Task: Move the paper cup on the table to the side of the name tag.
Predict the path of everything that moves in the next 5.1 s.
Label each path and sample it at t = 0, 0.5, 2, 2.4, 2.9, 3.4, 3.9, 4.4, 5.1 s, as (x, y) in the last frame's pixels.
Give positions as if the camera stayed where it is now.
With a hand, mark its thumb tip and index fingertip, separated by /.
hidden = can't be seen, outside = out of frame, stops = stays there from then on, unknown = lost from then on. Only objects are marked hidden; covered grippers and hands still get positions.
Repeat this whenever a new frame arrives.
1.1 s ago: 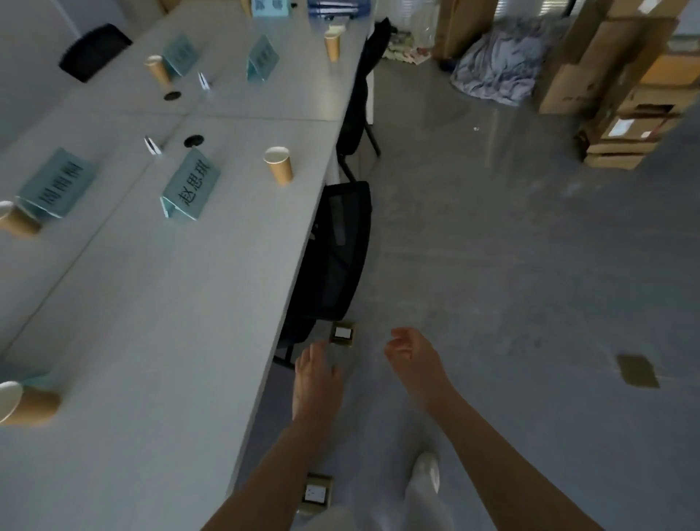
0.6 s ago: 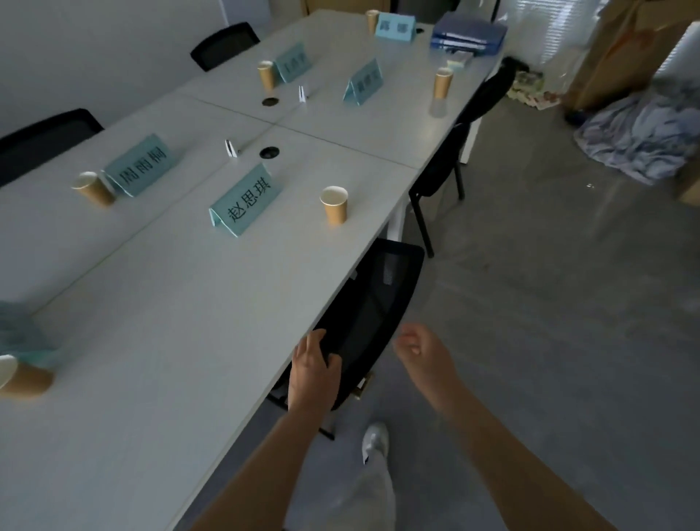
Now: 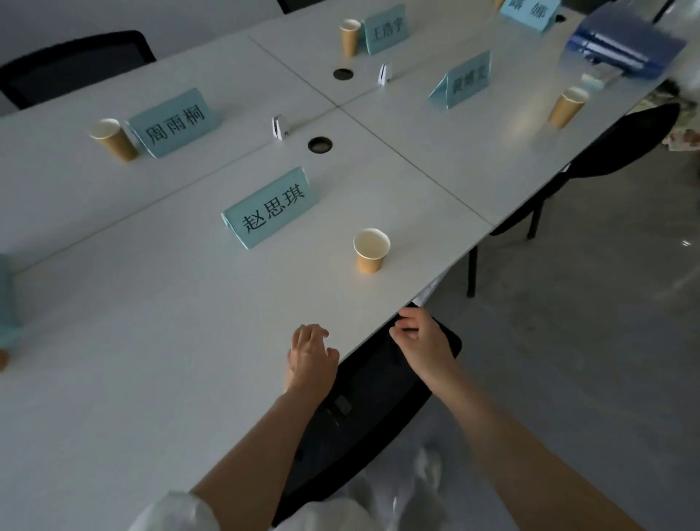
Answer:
brown paper cup: (372, 250) (372, 250) (323, 178) (319, 187) stops
left hand: (326, 348)/(325, 333) (373, 309)/(352, 285) (345, 252)/(318, 243) (347, 252)/(317, 243) (416, 237)/(393, 218) (572, 201)/(554, 178) (578, 142)/(559, 127) (556, 134)/(534, 123) (554, 125)/(532, 120)
right hand: (393, 326)/(399, 311) (406, 274)/(413, 244) (319, 188)/(330, 171) (355, 217)/(357, 198) (472, 219)/(468, 214) (615, 177)/(609, 170) (622, 119)/(622, 112) (582, 114)/(585, 95) (582, 99)/(572, 86)

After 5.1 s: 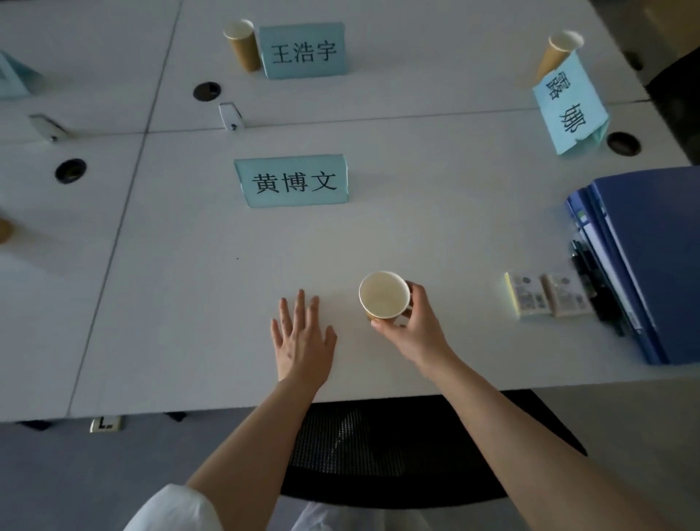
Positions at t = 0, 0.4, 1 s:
brown paper cup: (385, 298) (388, 208) (373, 169)
left hand: (327, 325)/(310, 294) (338, 257)/(321, 231) (343, 260)/(325, 236)
right hand: (371, 320)/(396, 285) (374, 227)/(397, 199) (361, 185)/(382, 164)

